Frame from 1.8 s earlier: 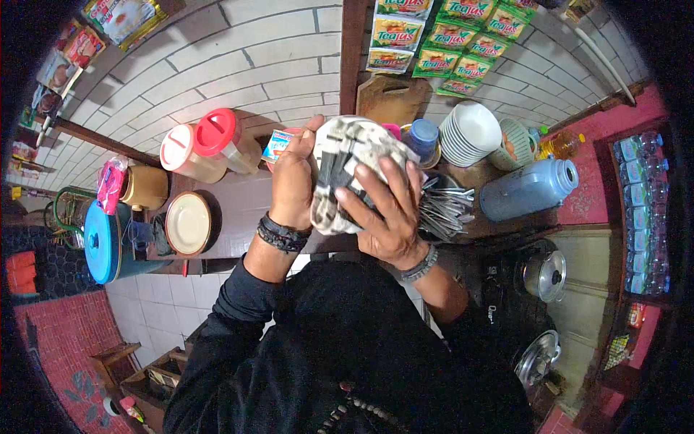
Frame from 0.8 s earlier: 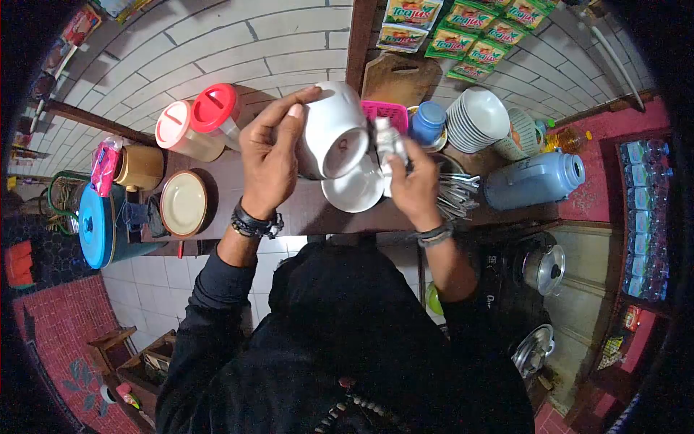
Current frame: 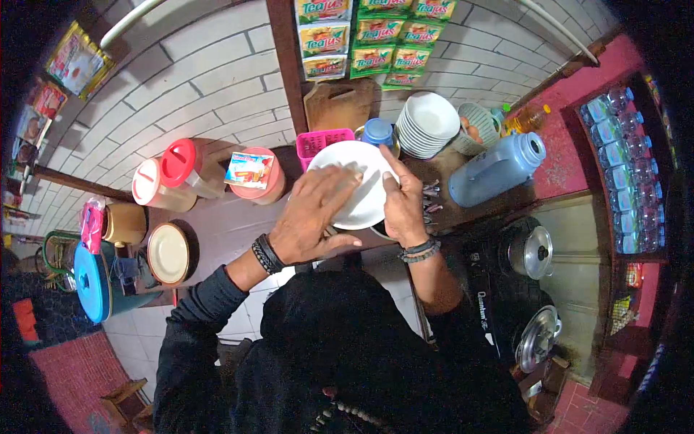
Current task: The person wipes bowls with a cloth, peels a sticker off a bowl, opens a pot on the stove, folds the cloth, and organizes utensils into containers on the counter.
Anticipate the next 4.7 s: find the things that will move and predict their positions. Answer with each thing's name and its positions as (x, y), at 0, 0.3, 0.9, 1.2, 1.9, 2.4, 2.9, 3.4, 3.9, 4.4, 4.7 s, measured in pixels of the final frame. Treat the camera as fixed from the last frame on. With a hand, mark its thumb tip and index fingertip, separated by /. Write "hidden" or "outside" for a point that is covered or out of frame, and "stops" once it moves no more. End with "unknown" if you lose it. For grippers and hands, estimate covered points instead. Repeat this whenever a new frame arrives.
white ceramic bowl with floral print: (351, 183) (381, 170) (443, 121) (445, 115) (434, 113) stops
black and white checked cloth: hidden hidden (336, 206) (336, 206) (336, 206) (336, 206) (312, 208) (320, 220) (315, 229) (312, 217) (317, 184)
left hand: (357, 243)/(359, 177) (378, 229)/(348, 138) (438, 161)/(414, 88) (439, 148)/(424, 83) (432, 141)/(411, 93) (340, 169)/(330, 142) (321, 241)/(284, 194) (320, 242)/(283, 196) (305, 245)/(284, 204) (301, 233)/(289, 204) (300, 214)/(291, 177)
right hand: (381, 174)/(378, 149) (412, 166)/(412, 141) (469, 128)/(474, 113) (468, 122)/(474, 109) (457, 115)/(462, 106) (395, 165)/(403, 146) (310, 226)/(303, 203) (322, 234)/(315, 218) (327, 239)/(315, 228) (323, 231)/(317, 216) (325, 207)/(317, 189)

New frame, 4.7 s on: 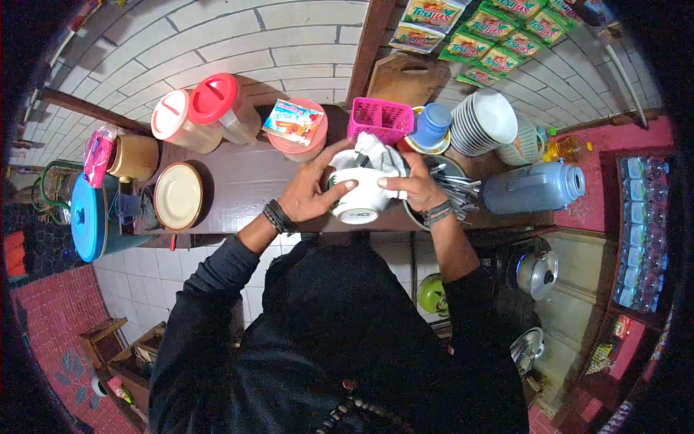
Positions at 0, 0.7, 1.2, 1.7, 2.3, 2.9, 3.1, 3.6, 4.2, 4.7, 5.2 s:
black and white checked cloth: (374, 155) (421, 137) (414, 135) (361, 164) stops
white ceramic bowl with floral print: (359, 190) (358, 159) (344, 164) (314, 185) (327, 195) (324, 194) (326, 194) (333, 194) (348, 194) (364, 199) (361, 223)
left hand: (353, 184)/(349, 142) (315, 136)/(324, 101) (284, 124)/(299, 114) (268, 143)/(282, 136) (292, 159)/(303, 151) (288, 161)/(297, 151) (289, 159)/(297, 150) (298, 160)/(307, 153) (320, 155)/(329, 149) (353, 155)/(362, 154) (364, 178)/(370, 181)
right hand: (381, 183)/(373, 161) (432, 148)/(423, 135) (414, 143)/(406, 138) (449, 172)/(448, 167) (469, 189)/(470, 189) (472, 205)/(474, 204) (454, 225)/(463, 223) (444, 226)/(449, 228) (474, 204)/(475, 207) (520, 177)/(515, 173) (408, 209)/(387, 197)

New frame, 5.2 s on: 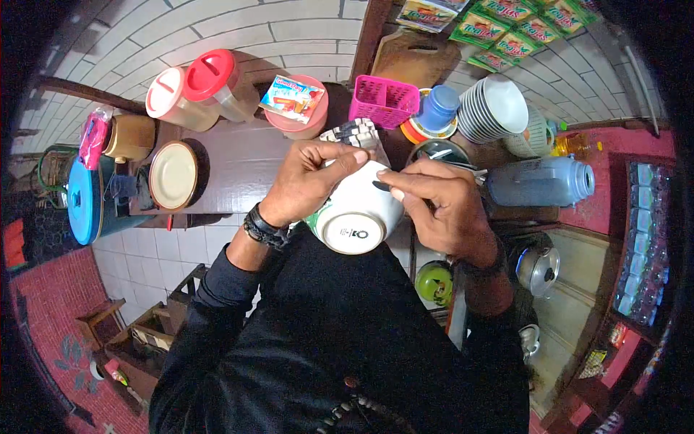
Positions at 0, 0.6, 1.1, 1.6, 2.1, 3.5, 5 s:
white ceramic bowl with floral print: (358, 207) (354, 226) (357, 230) (358, 227) (357, 228) (357, 236) (356, 237)
left hand: (362, 158)/(369, 162) (373, 178)/(380, 179) (374, 188)/(380, 189) (370, 180)/(376, 186) (360, 185)/(367, 188) (366, 192)/(372, 197) (354, 192)/(363, 194)
right hand: (410, 195)/(388, 180) (383, 231)/(373, 215) (394, 240)/(382, 225) (400, 229)/(373, 213) (393, 237)/(376, 224) (387, 245)/(371, 232) (387, 234)/(375, 233)

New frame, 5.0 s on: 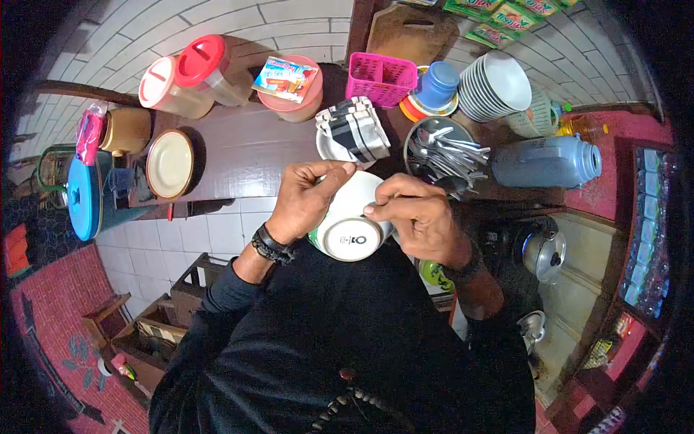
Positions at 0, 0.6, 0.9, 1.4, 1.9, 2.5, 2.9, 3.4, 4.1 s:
white ceramic bowl with floral print: (351, 215) (355, 218) (356, 217) (356, 219) (354, 214) (361, 194) (362, 202) (350, 195) (352, 211)
left hand: (348, 168)/(358, 170) (360, 170)/(368, 173) (364, 170)/(370, 173) (365, 172)/(370, 176) (353, 167)/(362, 170) (330, 160)/(340, 155) (330, 169)/(348, 155) (339, 154)/(352, 145) (353, 176)/(363, 165)
right hand: (383, 211)/(371, 210) (383, 219)/(361, 213) (384, 225)/(372, 214) (387, 224)/(373, 215) (403, 225)/(387, 212) (410, 177)/(400, 166) (400, 173)/(400, 160) (402, 176)/(394, 163) (397, 228)/(375, 212)

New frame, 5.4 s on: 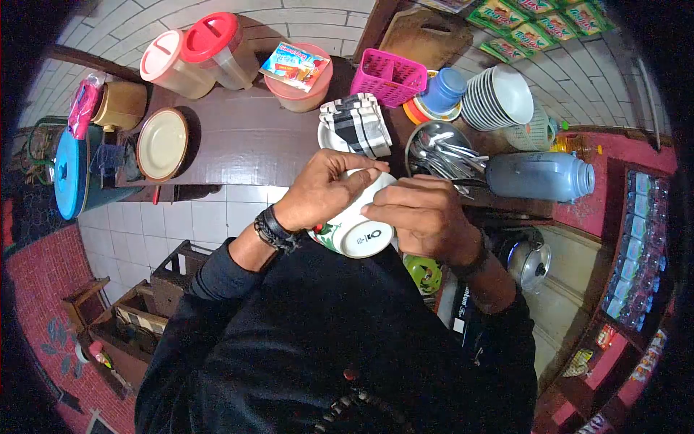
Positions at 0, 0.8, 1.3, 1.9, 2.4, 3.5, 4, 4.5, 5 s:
left hand: (371, 178)/(379, 178) (375, 169)/(389, 169) (374, 169)/(388, 168) (375, 169)/(391, 169) (371, 167)/(384, 167) (371, 171)/(385, 171) (372, 167)/(386, 166) (374, 170)/(387, 170) (369, 167)/(379, 168)
right hand: (395, 225)/(376, 213) (393, 215)/(376, 205) (401, 209)/(384, 201) (399, 213)/(385, 201) (397, 210)/(375, 200) (395, 218)/(378, 209) (402, 211)/(375, 197) (394, 212)/(375, 199) (406, 216)/(380, 202)

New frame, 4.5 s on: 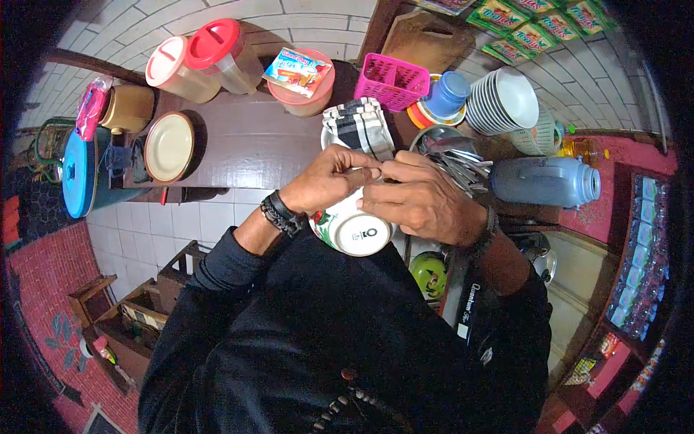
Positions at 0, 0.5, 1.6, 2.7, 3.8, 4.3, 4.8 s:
white ceramic bowl with floral print: (356, 215) (355, 212) (354, 210) (355, 212) (365, 179) (354, 197) (350, 204)
left hand: (373, 176)/(386, 176) (368, 173)/(378, 174) (364, 165)/(374, 168) (369, 169)/(379, 173) (322, 148)/(336, 124) (346, 169)/(360, 153) (350, 177)/(362, 159)
right hand: (392, 218)/(372, 205) (403, 223)/(377, 209) (396, 211)/(371, 201) (389, 222)/(369, 206) (414, 165)/(406, 169) (404, 179)/(394, 166) (403, 219)/(377, 199)

